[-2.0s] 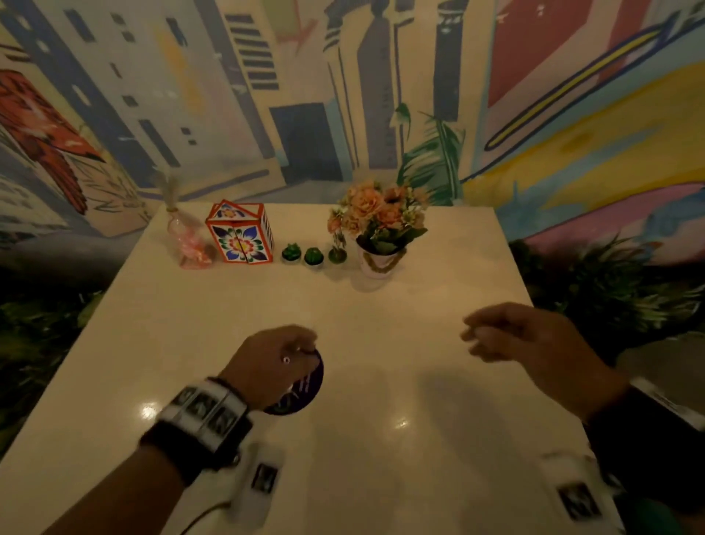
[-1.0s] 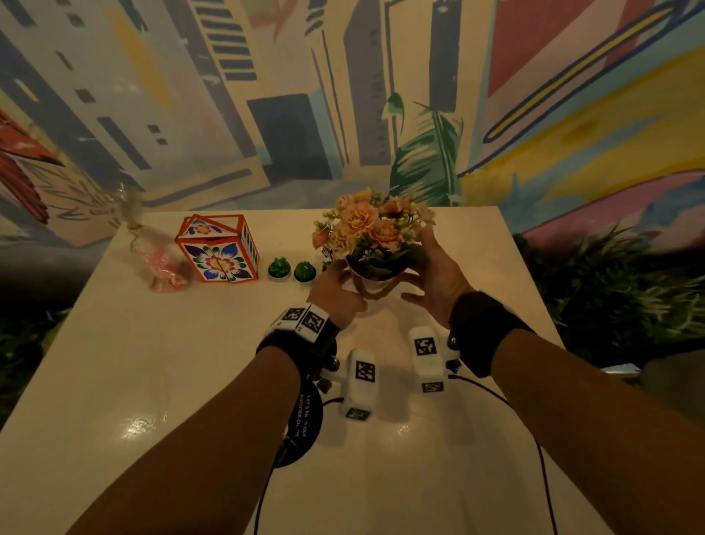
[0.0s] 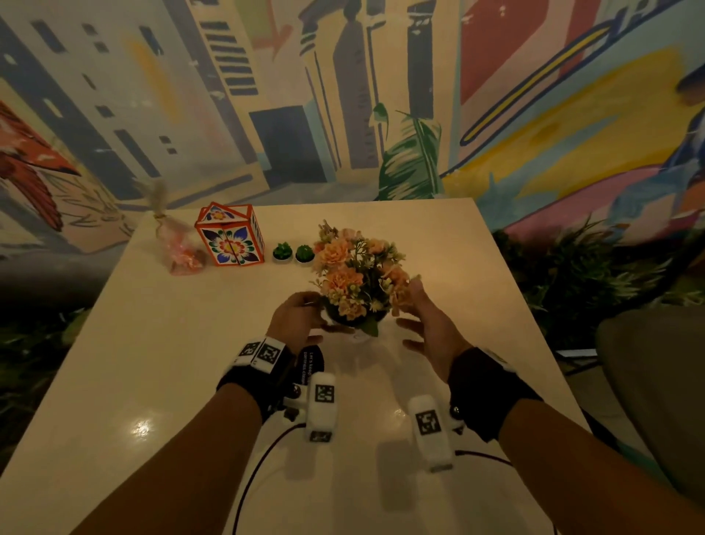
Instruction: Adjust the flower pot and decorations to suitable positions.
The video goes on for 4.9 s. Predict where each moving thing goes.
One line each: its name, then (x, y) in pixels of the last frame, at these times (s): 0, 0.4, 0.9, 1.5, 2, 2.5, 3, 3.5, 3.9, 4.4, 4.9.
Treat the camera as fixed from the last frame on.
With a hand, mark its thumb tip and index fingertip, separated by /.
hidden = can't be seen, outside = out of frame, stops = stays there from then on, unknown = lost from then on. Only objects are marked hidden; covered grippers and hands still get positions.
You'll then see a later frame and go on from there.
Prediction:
pot of peach flowers: (359, 281) (359, 282) (369, 272) (379, 270) (395, 270) (406, 271) (413, 273) stops
miniature potted tree: (328, 246) (328, 246) (328, 246) (328, 246) (328, 246) (328, 246) (328, 246) (328, 246) (329, 242) (329, 275) (342, 305)
small round green cactus in white pot: (304, 255) (304, 255) (304, 255) (304, 255) (304, 255) (304, 255) (304, 255) (304, 255) (311, 258) (300, 283) (313, 305)
left hand: (322, 317)/(326, 299) (321, 311)/(332, 307) (342, 286)/(354, 286) (343, 288)/(353, 287) (361, 289)/(368, 290) (373, 292)/(374, 293) (283, 273)/(285, 265) (298, 259)/(302, 234) (306, 258)/(314, 240) (300, 285)/(300, 270) (315, 311)/(315, 287)
right hand: (416, 274)/(395, 290) (413, 262)/(383, 280) (416, 257)/(390, 269) (424, 260)/(397, 268) (445, 259)/(414, 266) (457, 260)/(425, 268) (345, 369)/(341, 372) (317, 272)/(346, 247) (320, 255)/(329, 242) (319, 283)/(337, 268) (342, 313)/(345, 294)

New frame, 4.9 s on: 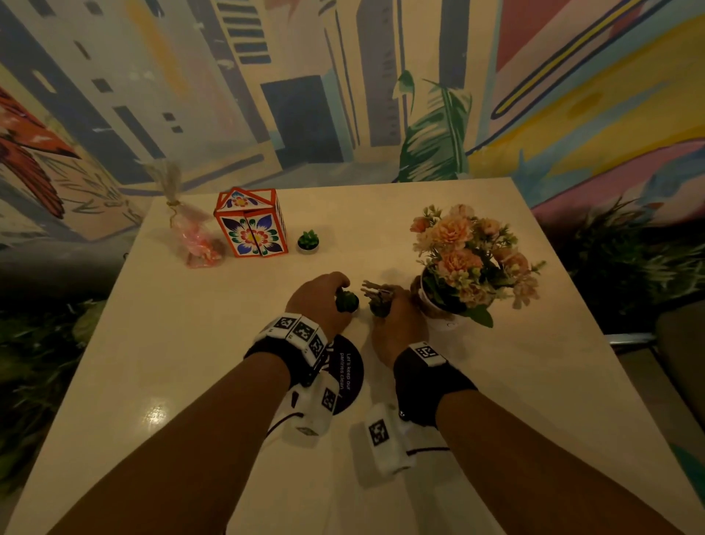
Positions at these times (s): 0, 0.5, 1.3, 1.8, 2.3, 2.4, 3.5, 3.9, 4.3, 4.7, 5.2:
small round green cactus in white pot: (347, 301) (356, 309) stops
small spiky green succulent in white pot: (308, 242) (308, 242) (308, 242) (308, 242) (308, 242) (308, 242) (341, 309) stops
left hand: (350, 309)/(348, 281) (359, 309)/(358, 293) (358, 313)/(362, 291) (358, 312)/(360, 295) (356, 318)/(359, 292) (351, 324)/(361, 290) (337, 318)/(339, 290) (340, 325)/(340, 297) stops
right hand: (381, 311)/(382, 288) (376, 312)/(385, 292) (379, 315)/(392, 294) (377, 317)/(387, 297) (378, 341)/(390, 333) (373, 343)/(381, 339) (347, 365)/(348, 357) (351, 366)/(349, 356) (361, 362)/(361, 356) (367, 350)/(364, 338) (376, 337)/(370, 290)

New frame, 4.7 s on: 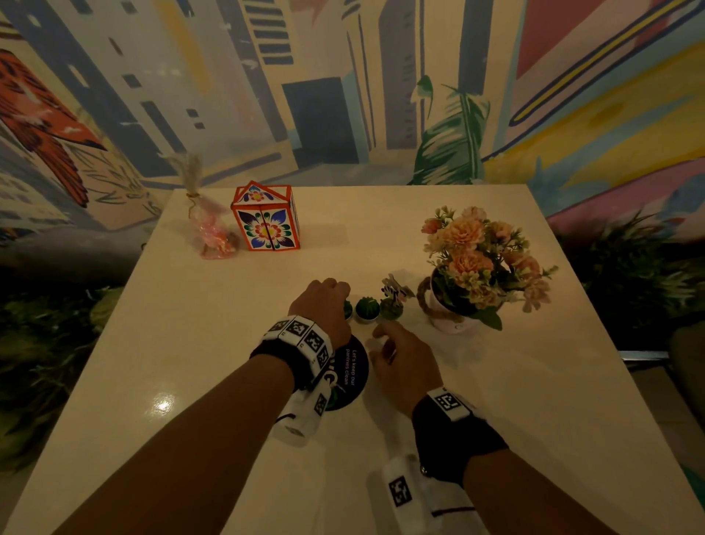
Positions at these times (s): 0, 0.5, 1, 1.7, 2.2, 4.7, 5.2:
miniature potted tree: (392, 302) (395, 296) (399, 295) (381, 297) (363, 299) stops
red floral-patterned box: (267, 218) (267, 218) (267, 218) (267, 218) (267, 218) (283, 292) (283, 292)
left hand: (346, 323)/(345, 293) (346, 324)/(344, 294) (344, 323)/(343, 294) (244, 237)/(222, 209) (267, 248)/(254, 221) unknown
right hand: (373, 347)/(371, 334) (383, 334)/(380, 288) (385, 334)/(383, 290) (281, 213)/(304, 211) (253, 189)/(251, 208) unknown

